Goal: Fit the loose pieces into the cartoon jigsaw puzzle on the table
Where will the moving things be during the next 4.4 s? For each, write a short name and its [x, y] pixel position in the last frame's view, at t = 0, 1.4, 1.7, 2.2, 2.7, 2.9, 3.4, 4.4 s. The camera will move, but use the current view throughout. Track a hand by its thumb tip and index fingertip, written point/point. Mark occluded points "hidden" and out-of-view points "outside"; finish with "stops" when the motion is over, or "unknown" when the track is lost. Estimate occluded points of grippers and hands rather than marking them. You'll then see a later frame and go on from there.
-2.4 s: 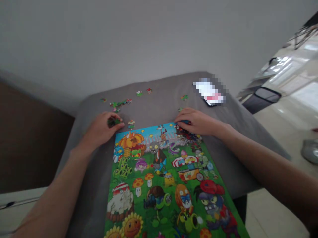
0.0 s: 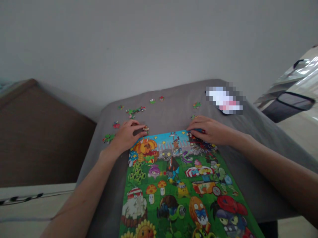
cream, red and green jigsaw piece: [146, 129] [206, 176] [204, 173] [207, 171] hidden hidden hidden hidden
green and white jigsaw piece: [153, 101] [153, 101] [153, 101] [153, 101] [154, 101] [154, 100] [154, 200] hidden
left hand: [147, 129]/[146, 126] [208, 181]/[212, 179] [205, 182]/[209, 167] [203, 168]/[191, 160] [158, 103]/[156, 101] [156, 103]/[156, 98] [150, 203]/[152, 189] outside/[187, 235]

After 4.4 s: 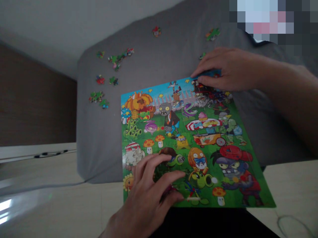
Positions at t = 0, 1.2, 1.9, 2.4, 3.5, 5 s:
blue and green jigsaw piece: [104, 104] [104, 104] [99, 113] [162, 128] [174, 123] hidden
left hand: [176, 189]/[181, 176] [187, 186]/[191, 178] [99, 115]/[99, 110] [158, 127]/[178, 131] [181, 121]/[181, 127] [178, 137]/[169, 127]
right hand: [197, 80]/[190, 80] [196, 84]/[188, 85] [195, 87]/[186, 86] [197, 83]/[189, 82] [198, 85]/[190, 85] [199, 86]/[191, 86]

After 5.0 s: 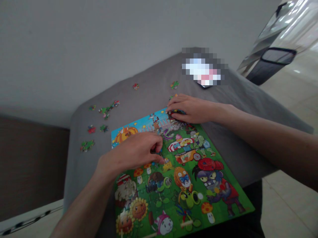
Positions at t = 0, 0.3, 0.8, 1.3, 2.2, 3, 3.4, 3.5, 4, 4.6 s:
green jigsaw piece with yellow marks: [174, 85] [174, 85] [174, 85] [174, 85] [174, 85] [174, 85] [174, 85] [174, 85] [181, 82] [171, 197]
left hand: [164, 161]/[155, 153] [161, 162]/[153, 156] [162, 163]/[152, 156] [165, 148]/[153, 146] [167, 150]/[152, 146] [164, 149]/[153, 147] [154, 147]/[153, 146] [138, 142]/[139, 141] [127, 140]/[132, 138] [150, 158]/[155, 152]
right hand: [172, 116]/[168, 116] [172, 115]/[167, 116] [172, 115]/[168, 116] [172, 116]/[168, 115] [172, 116]/[167, 116] [172, 116]/[166, 116] [179, 94]/[169, 92] [182, 88]/[172, 84] [180, 85]/[175, 85] [173, 199]/[171, 199]

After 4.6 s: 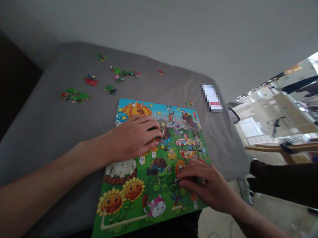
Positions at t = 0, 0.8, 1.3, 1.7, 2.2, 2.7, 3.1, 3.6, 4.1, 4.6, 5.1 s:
red, blue and green jigsaw piece: [136, 74] [136, 74] [136, 74] [136, 74] [135, 74] [145, 101] [142, 117] [145, 121] [145, 123] [145, 123] [150, 126]
left hand: [157, 142]/[162, 139] [135, 106]/[138, 105] [104, 90]/[100, 81] [113, 87]/[109, 72] [139, 76]/[137, 69] [150, 97]/[143, 95] [142, 111]/[145, 113] [141, 110]/[149, 116] [143, 127]/[143, 120] [142, 126]/[141, 117] [151, 127]/[149, 126]
right hand: [178, 183]/[175, 183] [173, 169]/[163, 149] [185, 104]/[178, 104] [187, 105]/[182, 105] [189, 103]/[183, 102] [192, 103]/[185, 102] [190, 106]/[184, 105] stops

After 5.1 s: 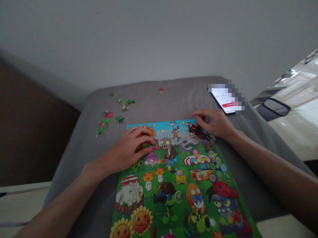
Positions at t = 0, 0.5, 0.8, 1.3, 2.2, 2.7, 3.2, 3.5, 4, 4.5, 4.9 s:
red, blue and green jigsaw piece: [155, 145] [159, 144] [157, 143] [156, 143] [156, 142] [155, 140] [156, 142] [121, 111] [111, 105] [116, 107] [123, 108]
left hand: [154, 148]/[155, 145] [158, 150]/[158, 145] [157, 147]/[157, 140] [155, 144]/[154, 139] [155, 143]/[153, 140] [156, 145]/[153, 140] [155, 143]/[152, 141] [119, 112]/[119, 106] [108, 105]/[107, 106] [119, 111]/[112, 107] [125, 114]/[121, 106]

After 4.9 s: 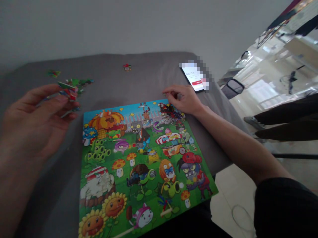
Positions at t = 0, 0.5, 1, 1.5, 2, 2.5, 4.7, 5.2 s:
red, blue and green jigsaw piece: [68, 92] [99, 109] [126, 125] [149, 137] [174, 147] [175, 141] [204, 174] [200, 168]
right hand: [168, 95]/[161, 95] [167, 94]/[161, 94] [155, 112]/[147, 111] [153, 143]/[139, 139] [180, 146]/[173, 150] [180, 147]/[179, 143] [204, 180]/[205, 177] [200, 171]/[203, 172]

